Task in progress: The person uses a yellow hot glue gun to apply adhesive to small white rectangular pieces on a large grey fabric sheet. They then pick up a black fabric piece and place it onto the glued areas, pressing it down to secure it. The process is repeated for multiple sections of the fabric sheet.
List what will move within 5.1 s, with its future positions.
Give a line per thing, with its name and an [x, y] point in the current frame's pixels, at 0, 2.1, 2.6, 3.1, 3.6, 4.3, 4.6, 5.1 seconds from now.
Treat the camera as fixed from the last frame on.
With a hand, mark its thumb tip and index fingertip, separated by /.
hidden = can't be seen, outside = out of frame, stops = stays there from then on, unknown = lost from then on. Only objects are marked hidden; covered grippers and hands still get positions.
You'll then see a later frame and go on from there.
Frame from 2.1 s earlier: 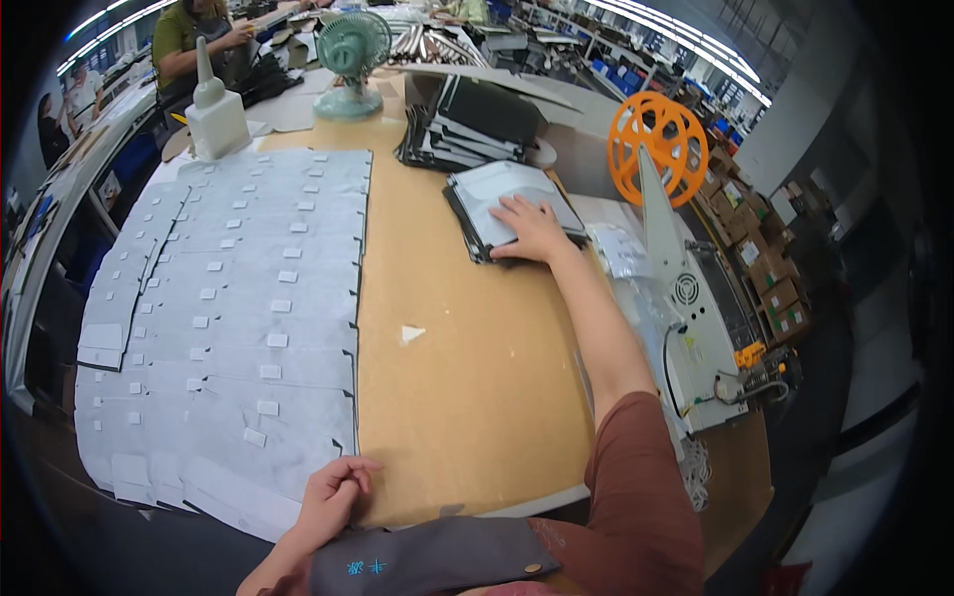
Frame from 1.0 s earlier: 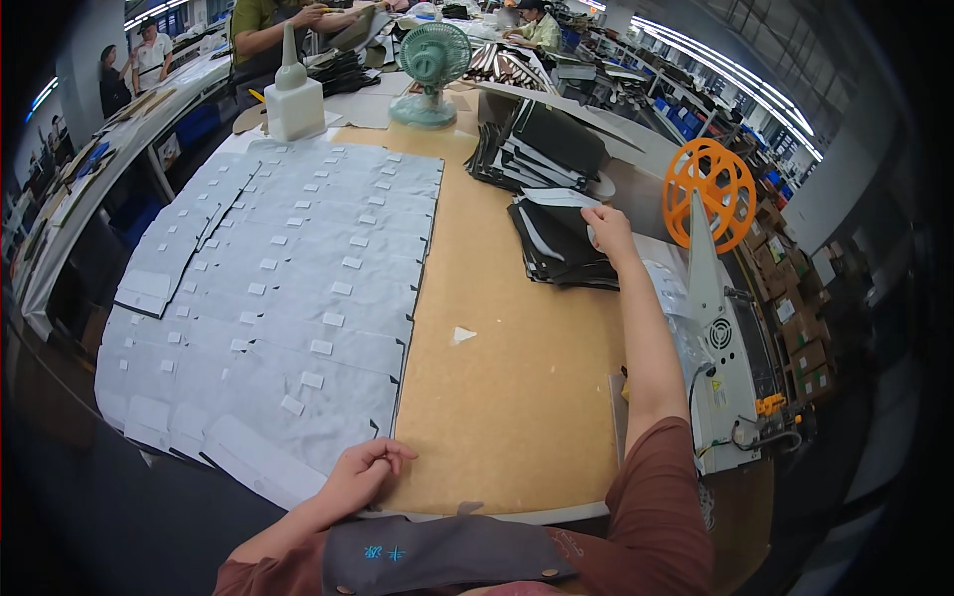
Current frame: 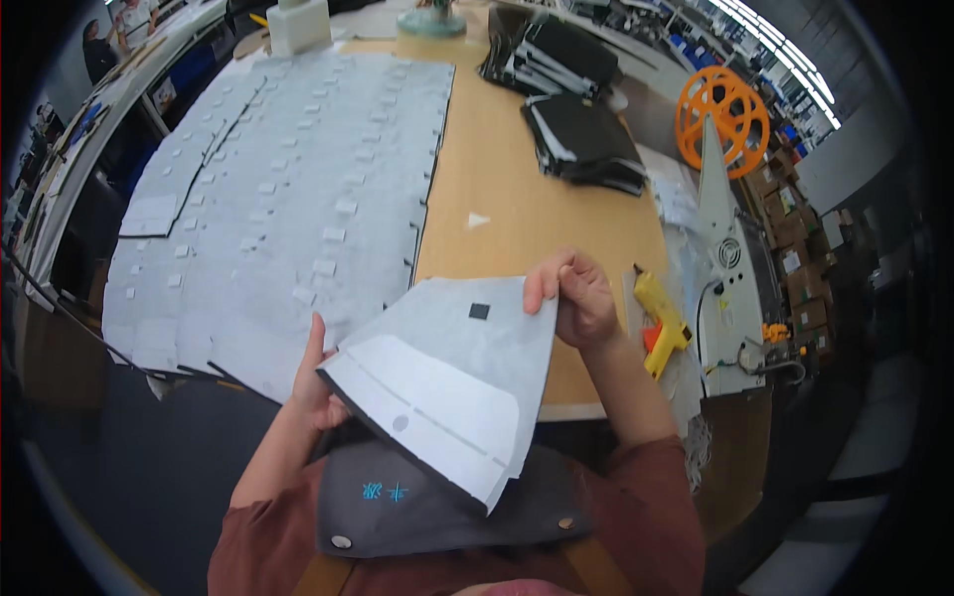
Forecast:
grey fabric panel with black patch: [444, 372] [450, 293] [444, 270] stops
grey fabric panel with black patch: [584, 131] [630, 131] [392, 250] [327, 352] [497, 241] [487, 282] [451, 365] [460, 360]
grey fabric panel with black patch: hidden hidden hidden [294, 375] [363, 358] [208, 300] [213, 317] [303, 334]
left hand: [328, 320]/[384, 342] [481, 364]/[485, 356] [411, 333]/[433, 339] [345, 380]/[382, 409] [313, 394]/[314, 389] [179, 378]/[150, 346] [162, 360]/[174, 359] [243, 373]/[279, 347]
right hand: [570, 266]/[553, 291] [709, 56]/[707, 49] [438, 212]/[442, 209] [355, 372]/[356, 367] [625, 154]/[610, 169] [641, 184]/[608, 172] [566, 377]/[551, 372] [528, 375]/[494, 381]

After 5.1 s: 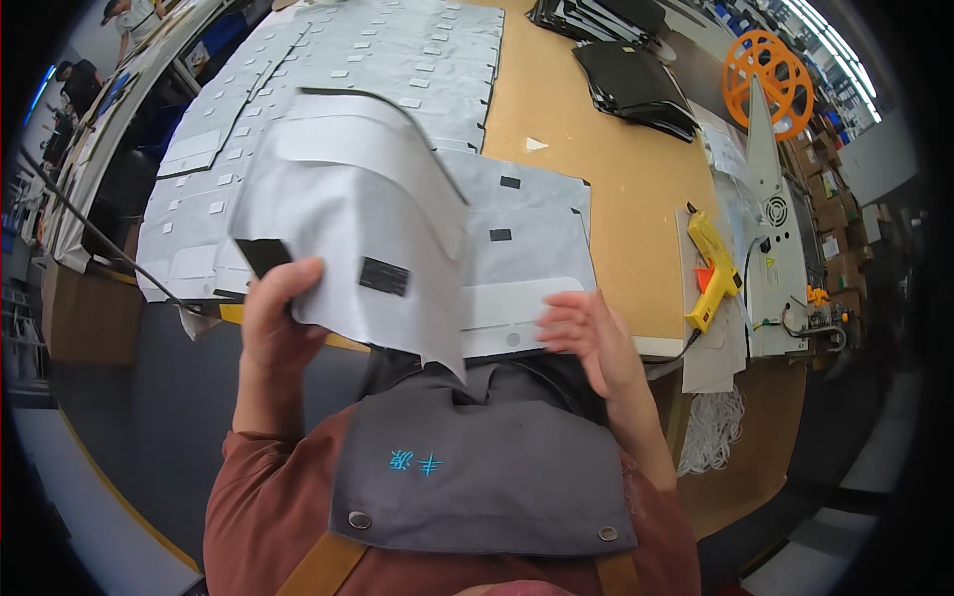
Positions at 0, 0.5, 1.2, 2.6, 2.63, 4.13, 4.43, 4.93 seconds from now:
grey fabric panel with black patch: [519, 276] [508, 257] [492, 230] [492, 230] [492, 230] [497, 228] [496, 223] [504, 202]
grey fabric panel with black patch: [362, 223] [470, 281] [440, 340] [497, 322] [495, 320] [498, 310] [498, 311] [493, 284]
left hand: [292, 264]/[333, 240] [391, 307]/[399, 272] [490, 303]/[494, 272] [420, 291]/[394, 228] [420, 291]/[396, 229] [440, 215]/[426, 209] [428, 242]/[413, 207] [433, 214]/[417, 165]
right hand: [590, 291]/[553, 300] [571, 269]/[565, 238] [574, 270]/[573, 222] [579, 272]/[584, 281] [578, 272]/[585, 279] [566, 237]/[580, 217] [580, 253]/[581, 209] [580, 246]/[575, 227]

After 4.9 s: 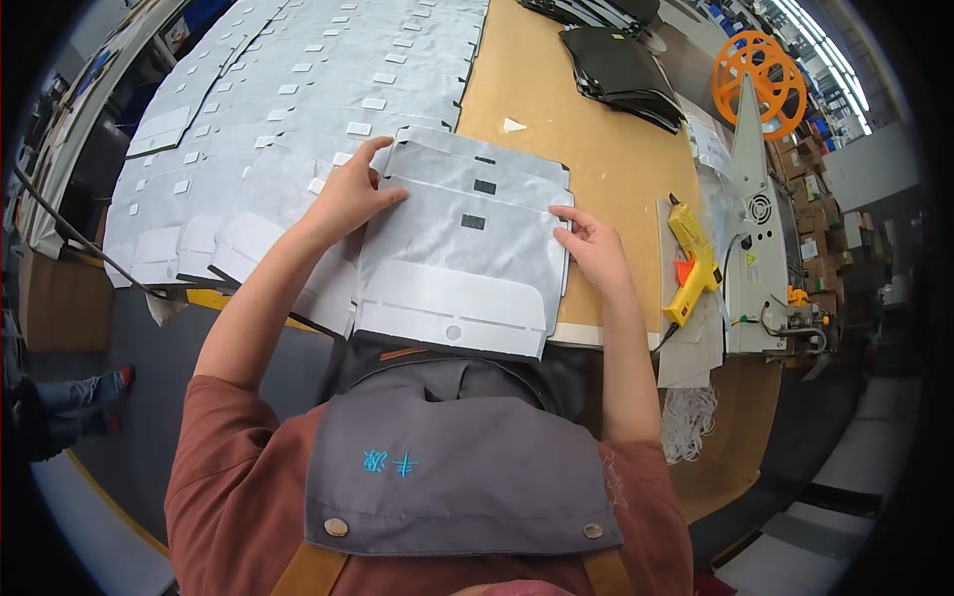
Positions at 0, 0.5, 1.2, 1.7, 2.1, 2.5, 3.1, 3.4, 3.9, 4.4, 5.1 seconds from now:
grey fabric panel with black patch: [480, 153] [480, 153] [480, 153] [480, 153] [481, 161] [486, 166] [512, 135] stops
grey fabric panel with black patch: [479, 183] [478, 194] [478, 194] [478, 194] [478, 197] [481, 199] [508, 172] [518, 165] [507, 160] [508, 167] [506, 169]
grey fabric panel with black patch: [464, 268] [456, 275] [459, 276] [460, 279] [461, 278] [457, 281] [470, 265] [498, 244] [505, 234] stops
left hand: [403, 193]/[388, 142] [398, 206]/[392, 153] [404, 196]/[388, 193] [404, 200]/[390, 190] [408, 136]/[398, 125] [426, 132]/[412, 127] [435, 171]/[436, 94] [453, 162]/[446, 107] [429, 153]/[429, 130] [451, 152]/[441, 134] [447, 148]/[445, 127]
right hand: [557, 232]/[552, 213] [553, 247]/[549, 225] [543, 228]/[561, 233] [547, 235]/[563, 240] [554, 172]/[575, 163] [562, 166]/[567, 172] [579, 228]/[586, 173] [587, 201]/[589, 168] [578, 184]/[584, 166] [556, 165]/[568, 159] [559, 172]/[568, 162]

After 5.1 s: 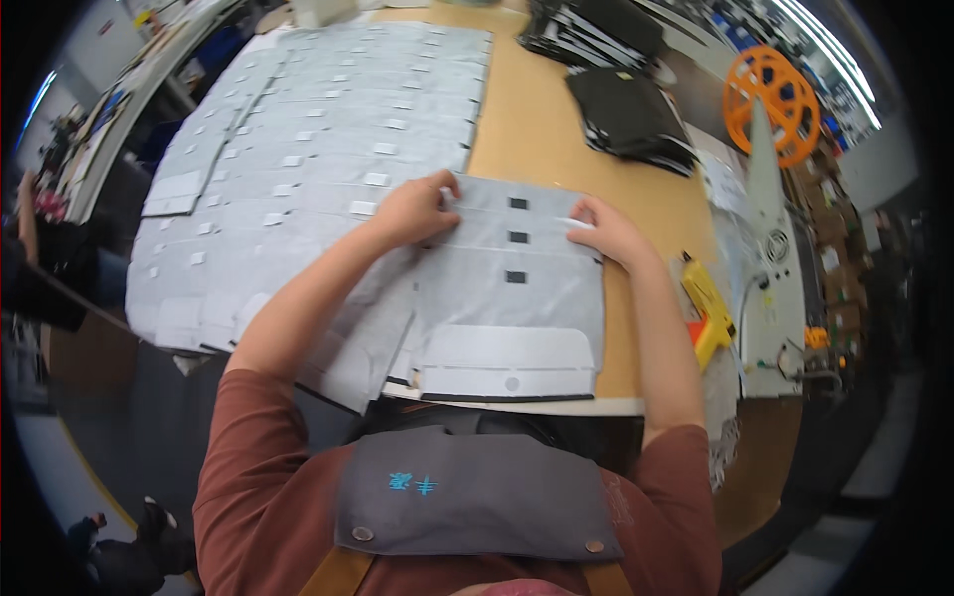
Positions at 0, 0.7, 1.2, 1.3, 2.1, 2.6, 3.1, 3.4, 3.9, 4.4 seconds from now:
yellow hot glue gun: [710, 313] [710, 313] [710, 313] [710, 313] [710, 313] [710, 313] [704, 316] [708, 311] [807, 279] [816, 299]
left hand: [455, 220]/[452, 196] [455, 221]/[457, 193] [460, 259]/[445, 238] [459, 259]/[442, 242] [469, 246]/[477, 216] [484, 261]/[492, 236] [632, 349]/[656, 340] [644, 358]/[661, 349] [661, 371]/[668, 360] [516, 442]/[506, 425]
right hand: [570, 236]/[579, 224] [573, 232]/[587, 231] [567, 268]/[586, 258] [568, 269]/[588, 264] [531, 251]/[551, 204] [667, 284]/[696, 264] [679, 336]/[697, 339] [696, 343]/[705, 340] [766, 344]/[771, 315] [764, 360]/[751, 355]

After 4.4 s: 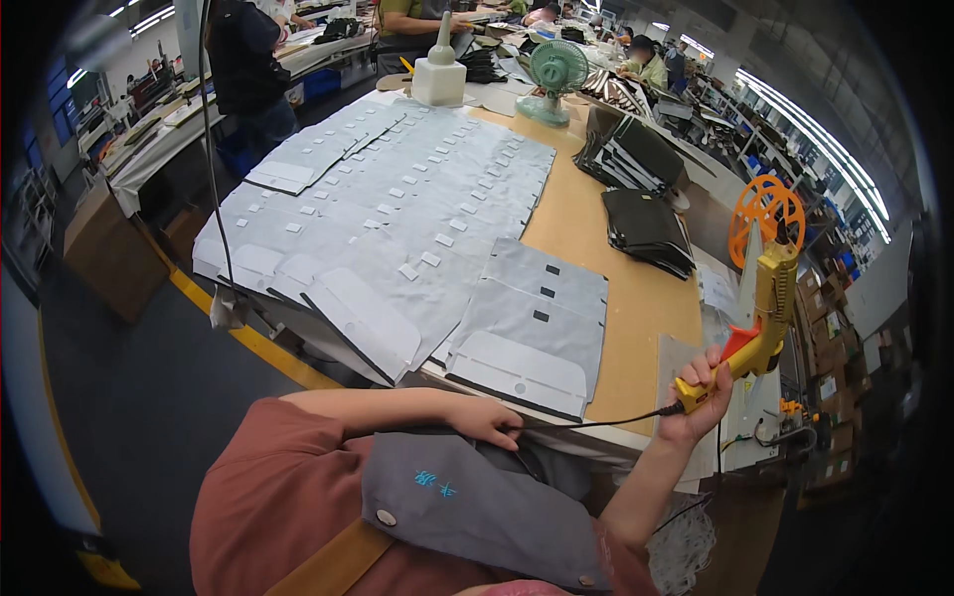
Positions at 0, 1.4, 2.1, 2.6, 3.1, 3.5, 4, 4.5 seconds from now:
grey fabric panel with black patch: [550, 270] [550, 270] [550, 270] [550, 270] [550, 275] [551, 271] [551, 270] [567, 280]
grey fabric panel with black patch: [544, 292] [544, 292] [544, 292] [544, 292] [544, 292] [544, 292] [544, 292] [562, 300]
grey fabric panel with black patch: [529, 346] [529, 346] [529, 346] [529, 346] [529, 346] [529, 346] [530, 347] [544, 358]
yellow hot glue gun: [765, 320] [759, 375] [735, 362] [806, 327] [695, 362] [685, 367] [674, 367] [705, 341]
grey fabric panel with white tab: [376, 305] [373, 313] [397, 312] [396, 304] [403, 291] stops
left hand: [515, 450]/[507, 440] [329, 368]/[361, 330] [355, 325]/[356, 314] [443, 351]/[455, 329] [502, 249]/[488, 238] [511, 237]/[503, 241] [493, 283]/[481, 284] [506, 291]/[500, 287]
right hand: [724, 362]/[714, 362] [735, 415]/[732, 363] [720, 398]/[708, 353] [796, 369]/[783, 319] [685, 390]/[680, 360] [677, 393]/[672, 364] [668, 393]/[665, 363] [696, 369]/[691, 343]

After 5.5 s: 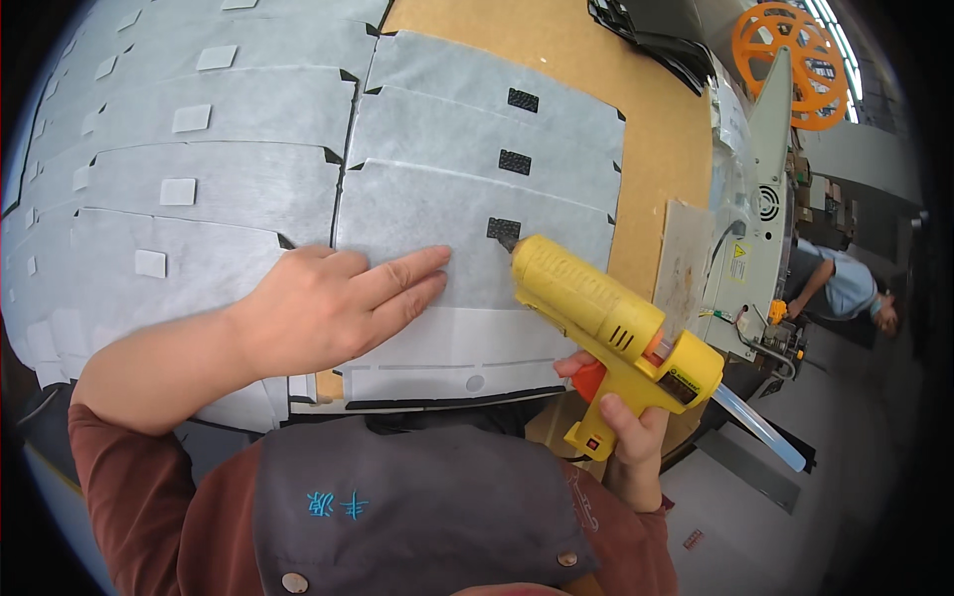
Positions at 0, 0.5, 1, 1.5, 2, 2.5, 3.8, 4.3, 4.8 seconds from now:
yellow hot glue gun: [619, 335] [617, 328] [615, 327] [614, 324] [617, 315] [623, 314] [615, 310] [611, 320] [617, 311]
right hand: [598, 403]/[604, 332] [601, 400]/[604, 331] [603, 397]/[606, 327] [606, 392]/[605, 323] [605, 387]/[604, 318] [612, 385]/[611, 318] [608, 380]/[608, 311] [607, 389]/[603, 322] [611, 380]/[609, 315]

